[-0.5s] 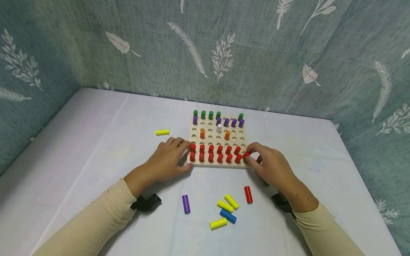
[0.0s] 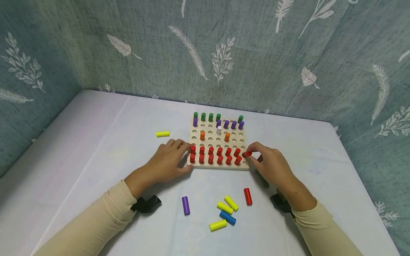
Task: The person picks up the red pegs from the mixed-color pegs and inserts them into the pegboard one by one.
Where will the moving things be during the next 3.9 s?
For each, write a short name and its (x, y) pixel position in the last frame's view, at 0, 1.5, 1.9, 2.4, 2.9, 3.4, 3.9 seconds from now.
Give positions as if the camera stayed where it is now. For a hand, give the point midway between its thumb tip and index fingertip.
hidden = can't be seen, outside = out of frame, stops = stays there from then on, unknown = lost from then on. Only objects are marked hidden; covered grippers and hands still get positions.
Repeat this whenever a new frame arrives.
red cylindrical peg: (248, 197) (248, 197) (248, 197) (247, 197) (248, 196) (249, 185) hidden
right hand: (241, 156) (239, 173) (238, 185) (235, 191) (235, 191) (236, 182) unknown

